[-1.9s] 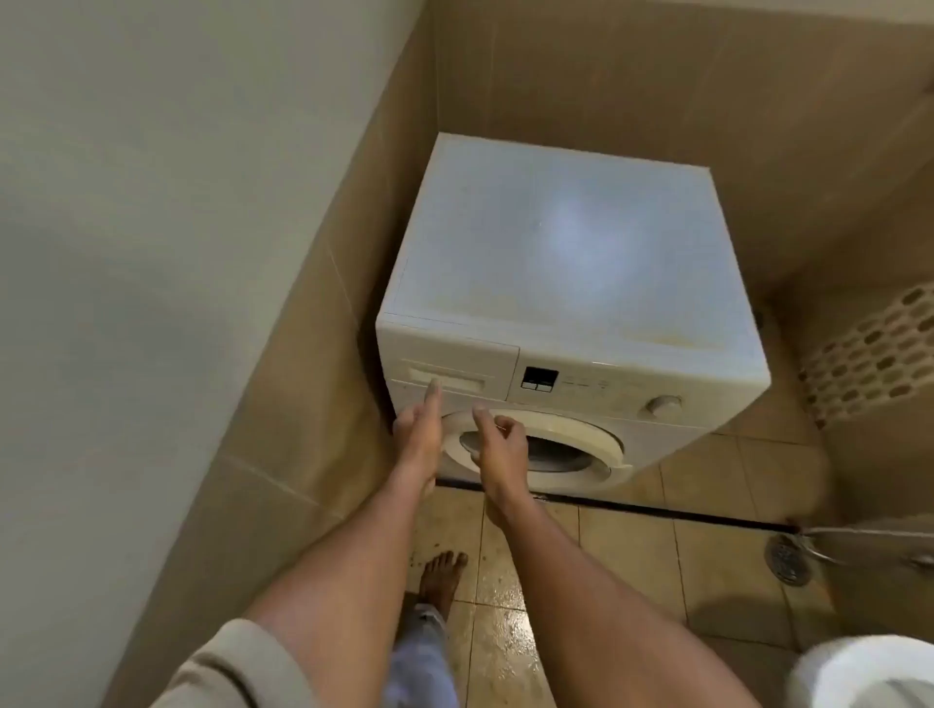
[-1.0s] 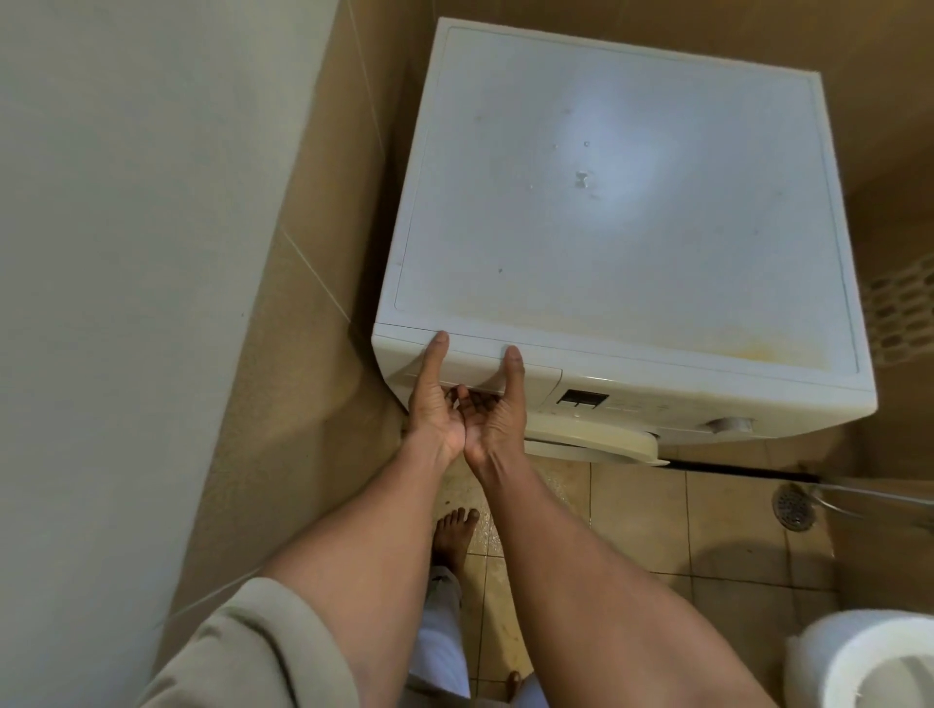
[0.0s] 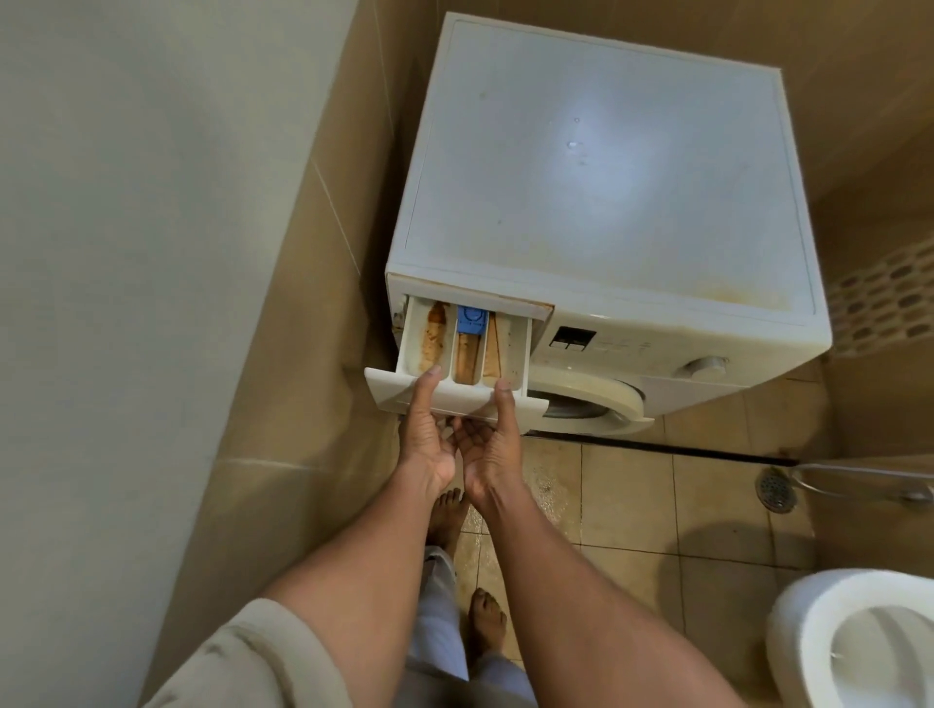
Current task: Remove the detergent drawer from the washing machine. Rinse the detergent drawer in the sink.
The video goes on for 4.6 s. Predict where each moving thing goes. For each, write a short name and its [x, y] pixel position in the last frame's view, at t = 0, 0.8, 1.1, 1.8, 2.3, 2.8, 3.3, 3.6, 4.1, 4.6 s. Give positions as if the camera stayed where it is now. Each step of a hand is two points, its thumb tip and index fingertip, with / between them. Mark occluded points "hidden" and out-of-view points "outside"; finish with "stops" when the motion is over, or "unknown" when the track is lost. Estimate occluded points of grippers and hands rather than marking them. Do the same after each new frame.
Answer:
white detergent drawer with blue insert: [464, 355] [453, 369] [450, 363] [451, 373] [505, 444] [771, 491] outside outside hidden hidden
left hand: [446, 374]/[452, 387] [450, 384]/[444, 396] [460, 392]/[450, 396] [450, 426]/[447, 421] [483, 523]/[480, 478] [717, 555]/[698, 535] outside/[904, 603] outside outside unknown
right hand: [497, 383]/[469, 395] [470, 369]/[475, 328] [453, 382]/[468, 335] [453, 396]/[462, 354] [561, 462]/[591, 450] [784, 551]/[762, 553] outside outside unknown

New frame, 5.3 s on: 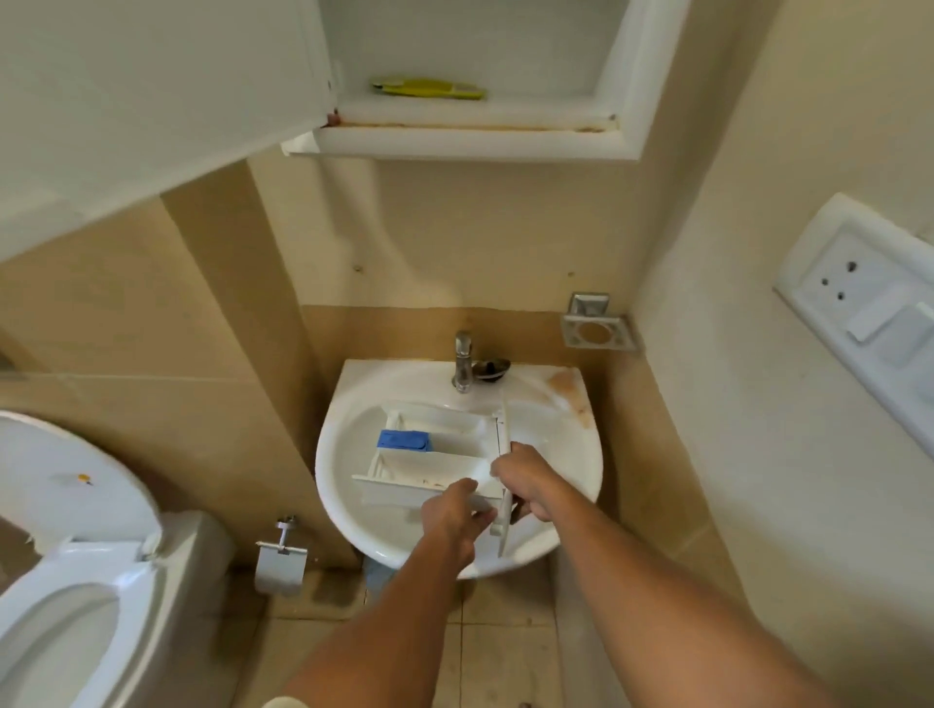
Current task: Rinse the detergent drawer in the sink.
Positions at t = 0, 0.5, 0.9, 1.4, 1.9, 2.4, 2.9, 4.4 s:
white detergent drawer with blue insert: [442, 458] [447, 446] [437, 450] [437, 448] [447, 450] [451, 444] [460, 440] [459, 459]
left hand: [480, 490]/[477, 498] [481, 480]/[474, 526] [454, 360]/[454, 370] [462, 352]/[465, 340] [483, 344]/[472, 344] [485, 340]/[474, 342] [477, 350]/[469, 346] [414, 469]/[422, 460]
right hand: [500, 473]/[497, 464] [503, 459]/[494, 447] [473, 459]/[482, 437] [475, 458]/[478, 437] [477, 453]/[489, 441] [479, 442]/[490, 428] [500, 452]/[496, 446] [485, 405]/[499, 397]

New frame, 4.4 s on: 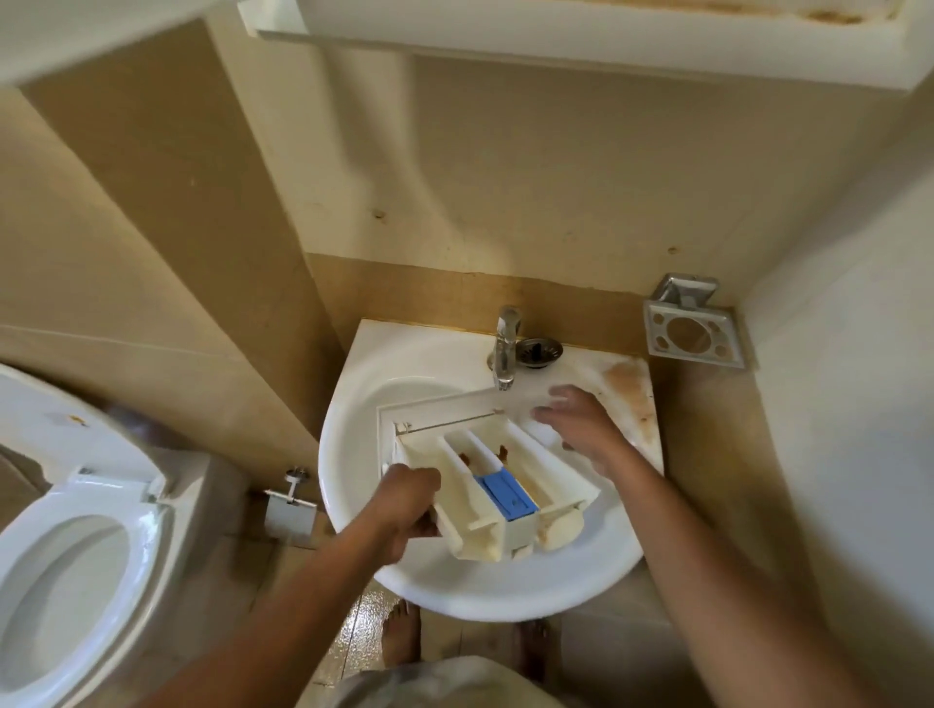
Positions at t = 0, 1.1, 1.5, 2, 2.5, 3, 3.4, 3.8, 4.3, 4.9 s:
white detergent drawer with blue insert: [490, 476] [532, 451] [530, 450] [536, 451] [515, 454] [498, 460] [467, 466] [500, 452] [488, 497] [475, 487]
chrome faucet lever: [508, 323] [508, 323] [517, 321] [525, 331] [529, 333] [531, 332] [529, 332] [515, 331] [508, 322] [508, 322]
left hand: [434, 490]/[446, 476] [513, 444]/[522, 456] [499, 335]/[522, 315] [532, 340]/[518, 323] [537, 336]/[519, 320] [536, 334]/[518, 319] [538, 333]/[521, 316] [511, 347]/[521, 318] [446, 411]/[433, 422] [405, 481]/[411, 483]
right hand: [528, 409]/[546, 394] [574, 449]/[567, 451] [581, 441]/[569, 448] [593, 440]/[582, 445] [566, 442]/[555, 448] [550, 459]/[537, 465] [519, 441]/[507, 449] [557, 453]/[544, 447] [543, 461]/[521, 455] [528, 393]/[519, 414]

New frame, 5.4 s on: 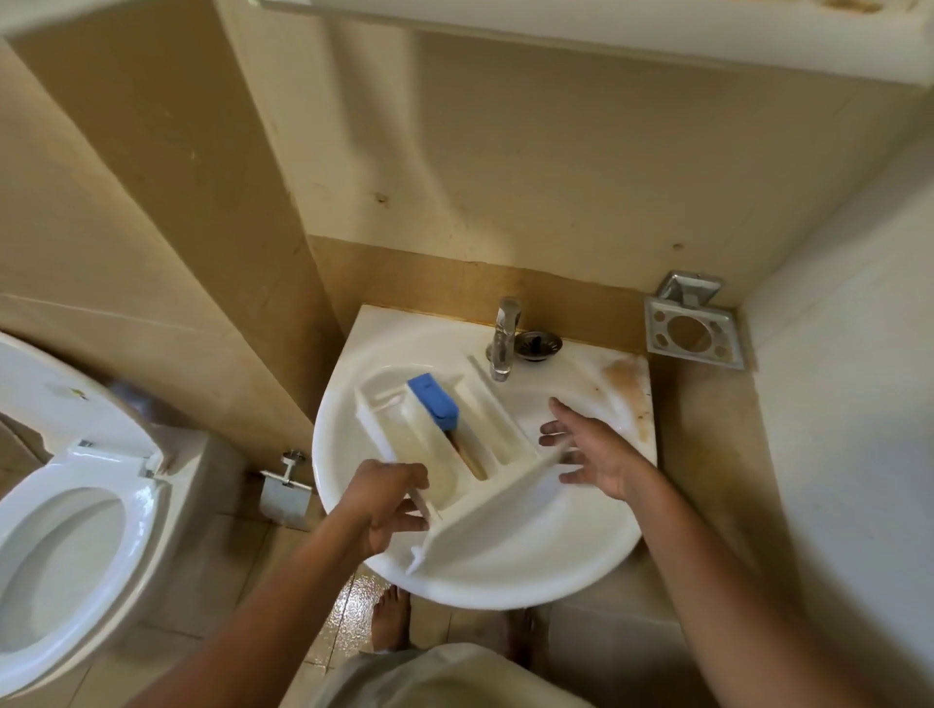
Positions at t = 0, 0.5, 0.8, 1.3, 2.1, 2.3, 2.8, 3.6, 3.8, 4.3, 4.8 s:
white detergent drawer with blue insert: [455, 453] [452, 442] [477, 461] [480, 428] [497, 404] [498, 403] [497, 421] [469, 457] [468, 463] [478, 456] [478, 456]
left hand: [424, 490]/[427, 480] [476, 510]/[460, 483] [402, 510]/[419, 482] [472, 432]/[476, 427] [503, 414]/[495, 412] [505, 404]/[497, 405] [500, 453]/[486, 437] [465, 530]/[468, 502] [476, 522]/[472, 530] [481, 461]/[490, 491] [475, 394]/[485, 387]
right hand: [548, 400]/[539, 434] [514, 495]/[506, 475] [547, 493]/[525, 478] [516, 395]/[520, 384] [517, 317]/[511, 314] [518, 317]/[510, 314] [522, 314]/[511, 314] [512, 316]/[516, 322] [530, 351]/[529, 350] [498, 397]/[483, 392] [485, 394]/[476, 387]

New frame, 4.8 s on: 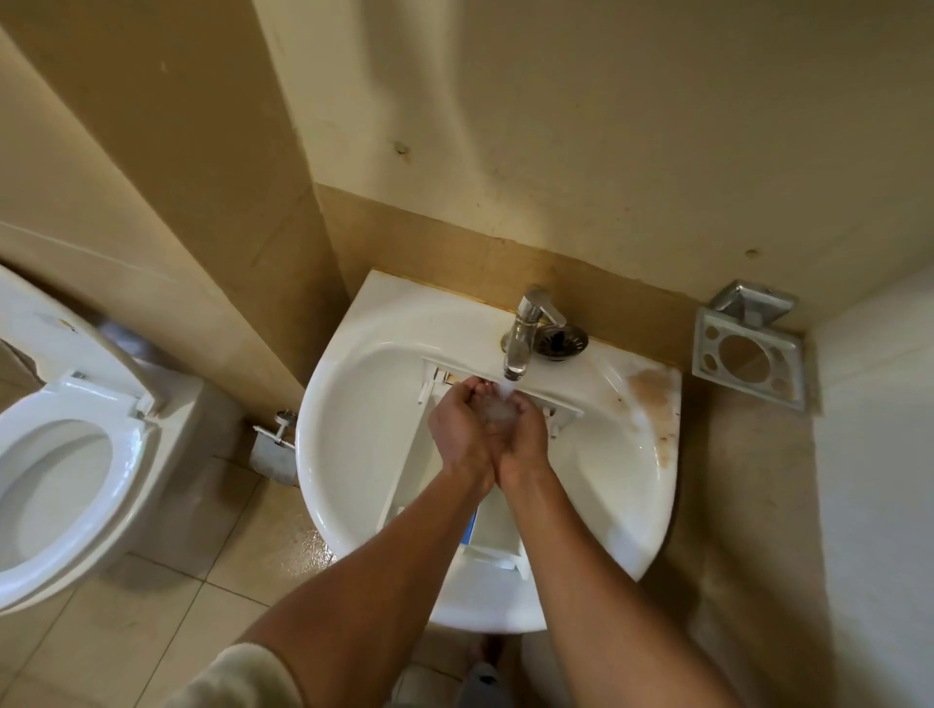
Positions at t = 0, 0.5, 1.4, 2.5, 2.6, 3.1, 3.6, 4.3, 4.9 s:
white detergent drawer with blue insert: [470, 474] [470, 474] [470, 474] [495, 503] [474, 500] [513, 506] [498, 481] [488, 511] [511, 491]
left hand: [482, 391]/[494, 386] [465, 407]/[481, 399] [480, 407]/[495, 400] [434, 456]/[443, 462] [428, 455]/[433, 456] [471, 490]/[476, 498] [479, 501]/[482, 542] [435, 495]/[446, 500] [449, 446]/[456, 441]
right hand: [493, 391]/[485, 383] [484, 396]/[476, 397] [474, 388]/[460, 383] [579, 507]/[570, 504] [563, 503]/[555, 484] [549, 448]/[586, 442] [552, 379]/[572, 402] [565, 498]/[540, 491] [571, 505]/[547, 489]

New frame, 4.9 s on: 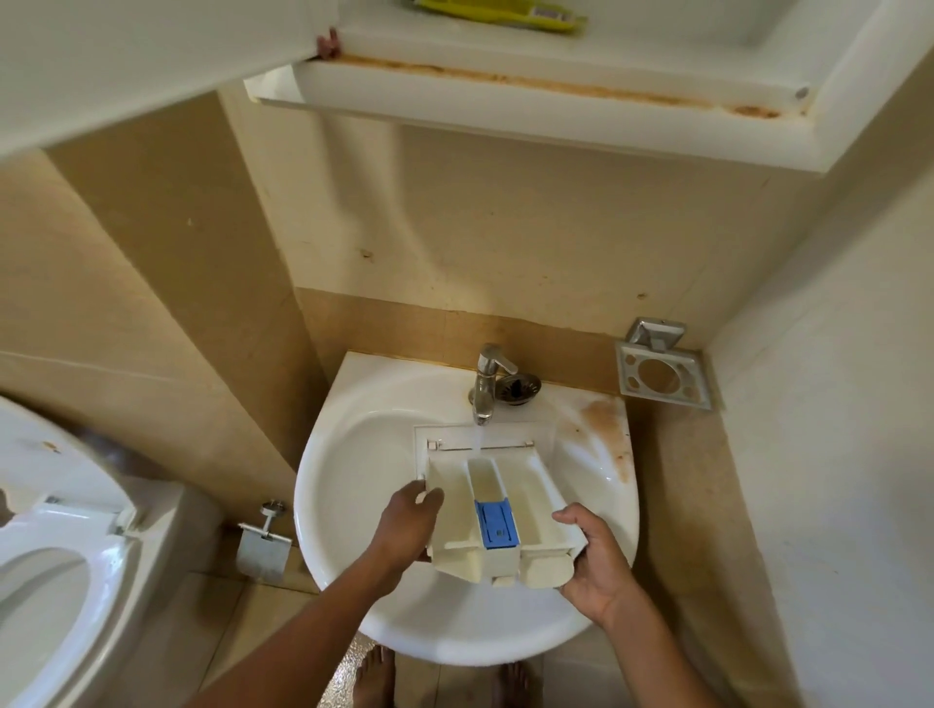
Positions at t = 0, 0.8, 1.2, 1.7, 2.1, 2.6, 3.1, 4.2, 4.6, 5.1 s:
white detergent drawer with blue insert: [490, 504] [489, 472] [492, 492] [459, 523] [453, 498] [431, 476] [428, 483] [416, 508] [424, 502] [431, 510]
left hand: [436, 490]/[441, 486] [425, 452]/[425, 447] [432, 470]/[424, 468] [327, 454]/[352, 476] [402, 502]/[401, 482] [463, 488]/[398, 440] [448, 489]/[378, 459] [416, 519]/[390, 548] [440, 544]/[420, 552] [465, 542]/[435, 552]
right hand: [548, 522]/[528, 516] [544, 474]/[527, 474] [547, 518]/[524, 502] [526, 507]/[499, 505] [528, 438]/[513, 462] [486, 500]/[466, 508] [476, 507]/[469, 509] [467, 484]/[480, 479] [471, 461]/[481, 447] [471, 451]/[476, 430]

